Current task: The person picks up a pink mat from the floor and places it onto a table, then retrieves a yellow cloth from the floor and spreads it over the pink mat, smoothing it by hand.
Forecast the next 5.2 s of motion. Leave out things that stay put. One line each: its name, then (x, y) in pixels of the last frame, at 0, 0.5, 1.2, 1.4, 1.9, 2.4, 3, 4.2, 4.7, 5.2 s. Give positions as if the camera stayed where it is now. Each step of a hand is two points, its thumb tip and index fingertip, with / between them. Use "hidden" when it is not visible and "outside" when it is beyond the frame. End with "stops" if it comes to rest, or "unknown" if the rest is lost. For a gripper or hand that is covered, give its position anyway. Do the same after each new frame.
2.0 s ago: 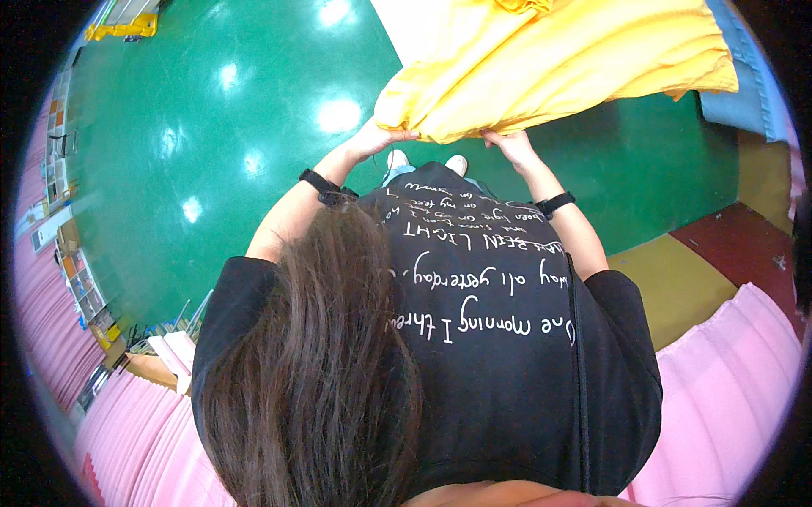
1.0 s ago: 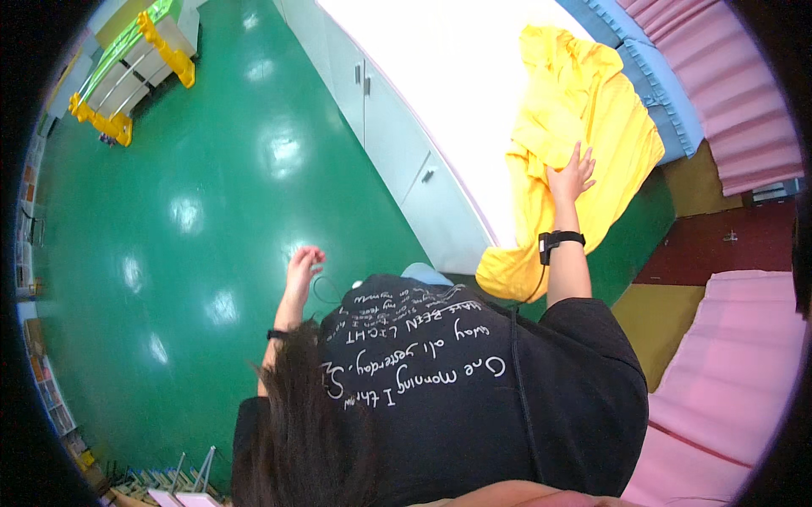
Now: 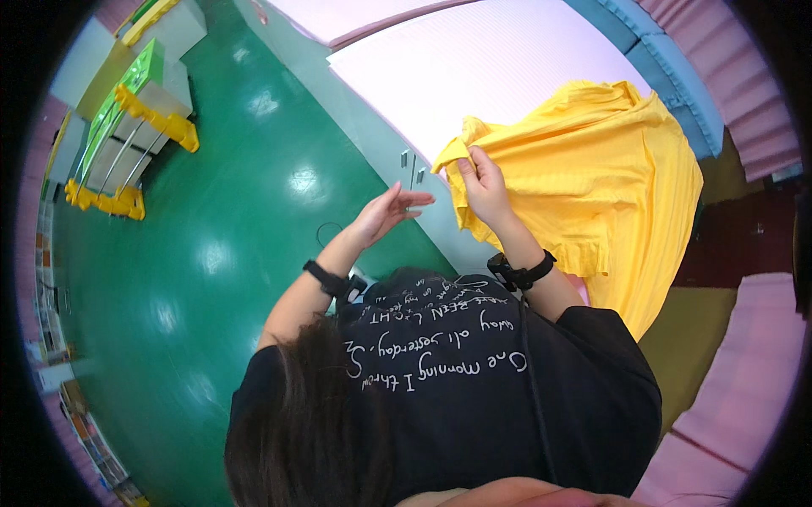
yellow ruffled cloth cover: (596, 184) (564, 164) (516, 121) (507, 108) (485, 77) (460, 89) (447, 106) (490, 151) (494, 147) (510, 170)
left hand: (399, 183)/(424, 193) (389, 40)/(403, 43) (365, 45)/(381, 54) (365, 26)/(388, 36) (394, 19)/(403, 28) (349, 58)/(357, 65) (346, 81)/(354, 80) (338, 79)/(340, 80) (334, 70)/(337, 70) (333, 68)/(330, 71)
right hand: (460, 160)/(458, 163) (429, 141)/(435, 121) (485, 185)/(488, 174) (485, 186)/(486, 179) (480, 194)/(482, 189) (467, 201)/(467, 195) (445, 220)/(448, 216) (447, 279)/(447, 280) (480, 271)/(485, 261) (510, 280)/(508, 261)

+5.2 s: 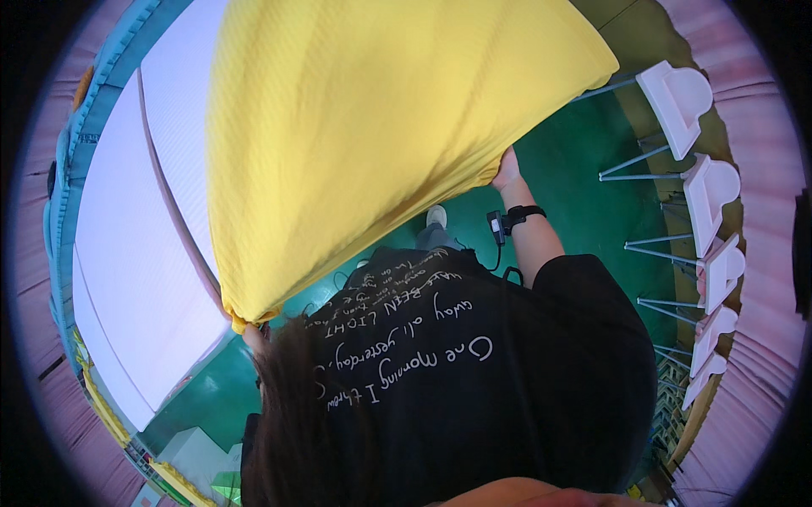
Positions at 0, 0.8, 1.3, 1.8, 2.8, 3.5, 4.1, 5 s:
yellow ruffled cloth cover: (374, 114) (382, 116) (366, 125) (355, 109) (359, 119) (345, 127) (397, 32) (397, 32)
left hand: (250, 312)/(252, 314) (249, 315)/(249, 315) (248, 317)/(246, 316) (252, 311)/(252, 305) (242, 282)/(248, 288) (215, 285)/(211, 283) (460, 133)/(470, 118) (615, 86)/(622, 77)
right hand: (505, 132)/(480, 129) (565, 123)/(556, 108) (551, 143)/(555, 142) (515, 97)/(522, 88) (423, 164)/(424, 152) (442, 183)/(436, 176) (606, 260)/(603, 256) (666, 155)/(663, 152)

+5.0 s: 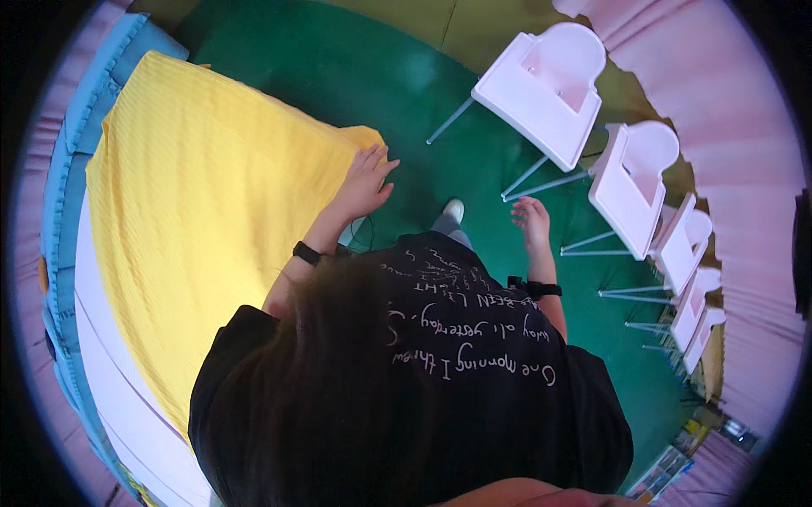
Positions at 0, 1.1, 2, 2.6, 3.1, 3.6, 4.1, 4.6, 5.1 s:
yellow ruffled cloth cover: (209, 203) (209, 203) (209, 203) (209, 203) (209, 203) (164, 245) (180, 250) (184, 243) (178, 239)
left hand: (387, 183)/(395, 161) (319, 49)/(323, 48) (193, 65)/(195, 60) (138, 102)/(136, 102) (120, 125)/(116, 137) (108, 144)/(106, 156) (97, 168)/(99, 175) (85, 212)/(82, 224) (79, 218)/(80, 222)
right hand: (524, 200)/(520, 197) (501, 75)/(500, 81) outside/(429, 6) outside outside (194, 2)/(194, 3) (105, 106)/(107, 109) (83, 138)/(85, 140) (75, 192)/(78, 194)

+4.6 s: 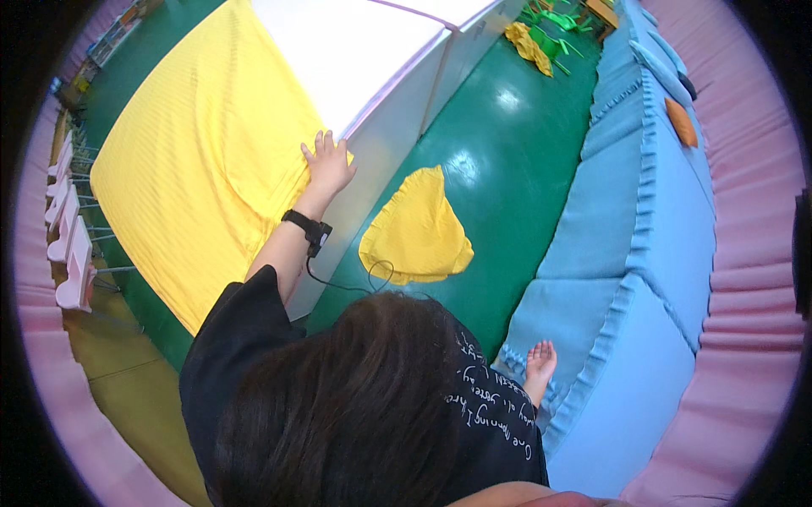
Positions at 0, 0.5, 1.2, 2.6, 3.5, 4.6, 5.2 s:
yellow ruffled cloth cover: (203, 165) (194, 164) (198, 157) (177, 157) (197, 143) (277, 102) (304, 109)
left hand: (348, 165)/(342, 143) (316, 144)/(312, 139) (285, 164)/(275, 164) (289, 75)/(266, 82) (330, 49)/(321, 56) outside (409, 46)/(401, 41)
right hand: (552, 347)/(549, 342) (578, 256)/(573, 253) (563, 161)/(557, 163) (445, 20)/(443, 19) (445, 19)/(444, 18) outside/(418, 4) (437, 1)/(433, 6)

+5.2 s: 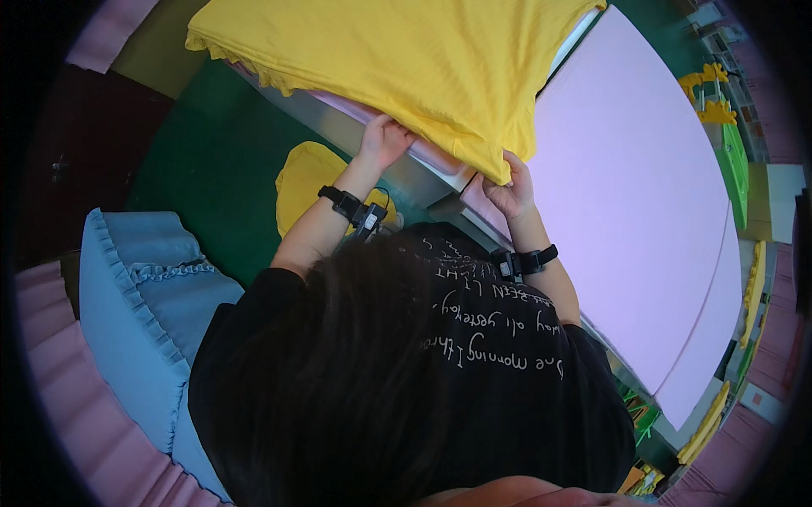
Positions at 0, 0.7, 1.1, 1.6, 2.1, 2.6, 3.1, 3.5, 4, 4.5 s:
yellow ruffled cloth cover: (406, 57) (404, 87) (401, 105) (394, 100) (399, 93) (412, 80) (419, 15) (417, 14) (415, 10) (422, 19)
left hand: (392, 108)/(411, 102) (404, 140)/(412, 134) (413, 165)/(416, 164) (431, 163)/(438, 161) (432, 151)/(444, 142) (426, 114)/(438, 105) (431, 132)/(444, 129) (421, 164)/(427, 158) (401, 164)/(402, 166) (390, 138)/(404, 151)
right hand: (506, 152)/(487, 142) (469, 165)/(467, 155) (466, 191)/(479, 200) (458, 188)/(466, 152) (484, 167)/(476, 158) (495, 181)/(490, 177) (461, 161)/(459, 155) (481, 132)/(468, 133) (475, 115)/(477, 108) (455, 138)/(456, 134)

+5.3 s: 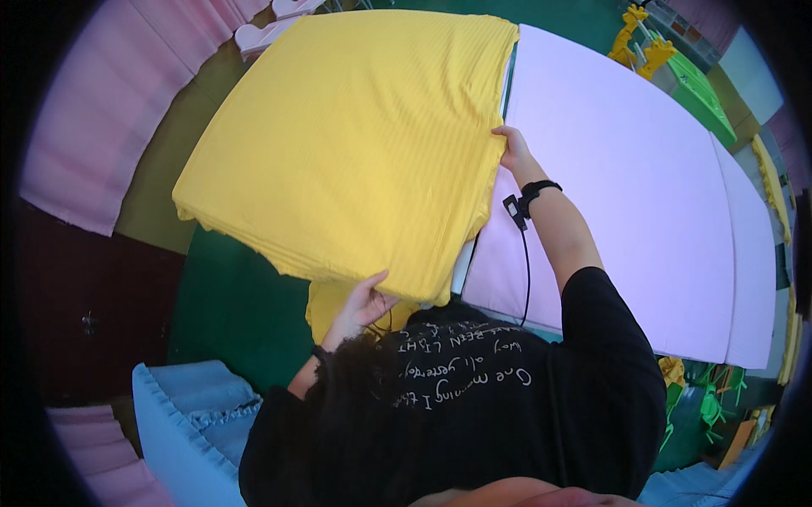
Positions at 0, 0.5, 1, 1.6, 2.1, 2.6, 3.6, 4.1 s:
yellow ruffled cloth cover: (362, 146) (375, 135) (380, 139) (363, 156) (373, 155) (371, 147) (389, 180) (398, 188)
left hand: (383, 273)/(395, 271) (396, 278)/(405, 276) (385, 282)/(393, 279) (383, 275)/(390, 265) (382, 264)/(393, 247) (405, 279)/(412, 272) (398, 263)/(405, 261) (441, 290)/(449, 292)
right hand: (493, 128)/(483, 127) (538, 145)/(541, 132) (532, 161)/(530, 145) (516, 176)/(527, 156) (480, 138)/(458, 135) (473, 172)/(479, 153) (463, 182)/(482, 163) (464, 238)/(472, 203)

